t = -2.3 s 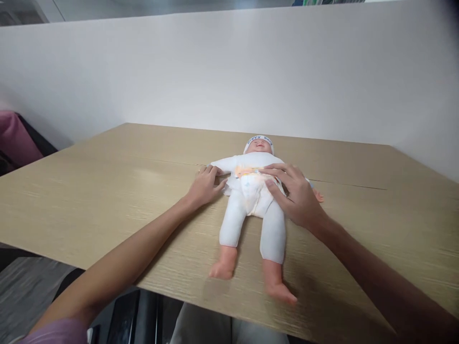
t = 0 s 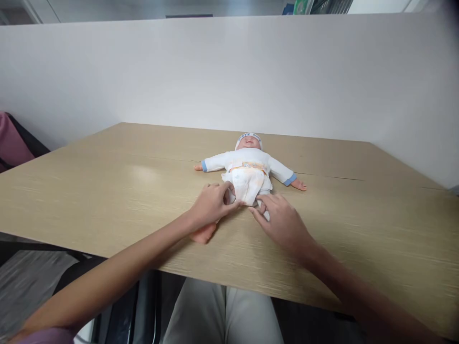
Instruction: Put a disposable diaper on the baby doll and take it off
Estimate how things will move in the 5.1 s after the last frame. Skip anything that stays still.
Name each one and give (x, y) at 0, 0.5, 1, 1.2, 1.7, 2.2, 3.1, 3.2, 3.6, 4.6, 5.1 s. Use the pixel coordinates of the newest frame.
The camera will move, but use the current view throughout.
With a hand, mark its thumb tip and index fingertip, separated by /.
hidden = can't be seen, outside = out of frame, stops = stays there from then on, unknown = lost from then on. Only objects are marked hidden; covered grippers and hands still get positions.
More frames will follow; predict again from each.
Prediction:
baby doll in white outfit: (247, 172) (247, 172) (247, 172) (247, 172) (247, 172) (247, 172) (247, 172) (247, 172) (247, 172) (277, 230) (263, 336)
white disposable diaper with printed waistband: (247, 183) (247, 182) (246, 184) (246, 186) (246, 187) (245, 186) (246, 185) (246, 185) (247, 185) (301, 267) outside
left hand: (244, 202)/(232, 201) (244, 198)/(237, 199) (240, 194)/(225, 186) (241, 196)/(228, 188) (242, 198)/(229, 191) (242, 196)/(224, 186) (242, 191)/(242, 190) (241, 189)/(242, 189) (222, 185)/(220, 180) (224, 223)/(212, 212) unknown
right hand: (253, 207)/(256, 210) (250, 203)/(252, 204) (256, 197)/(268, 195) (256, 199)/(263, 199) (254, 199)/(258, 204) (255, 198)/(258, 203) (256, 196)/(260, 200) (256, 196)/(261, 198) (274, 205)/(278, 194) (298, 191)/(288, 182) unknown

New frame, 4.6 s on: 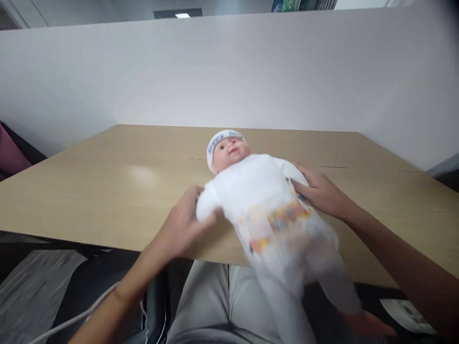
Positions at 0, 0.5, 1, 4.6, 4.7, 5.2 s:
baby doll in white outfit: (267, 212) (257, 298) outside outside outside outside
white disposable diaper with printed waistband: (287, 241) (290, 331) outside (254, 287) stops

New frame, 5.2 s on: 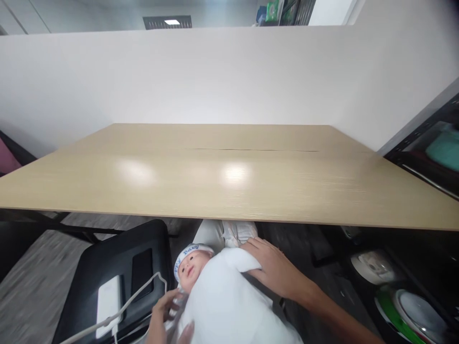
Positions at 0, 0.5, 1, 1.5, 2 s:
baby doll in white outfit: (228, 306) (256, 305) (250, 217) (239, 194) (232, 170)
right hand: (251, 266)/(241, 261) (302, 263)/(288, 241) (282, 193)/(282, 191) (264, 178)/(267, 177) (254, 159)/(256, 157)

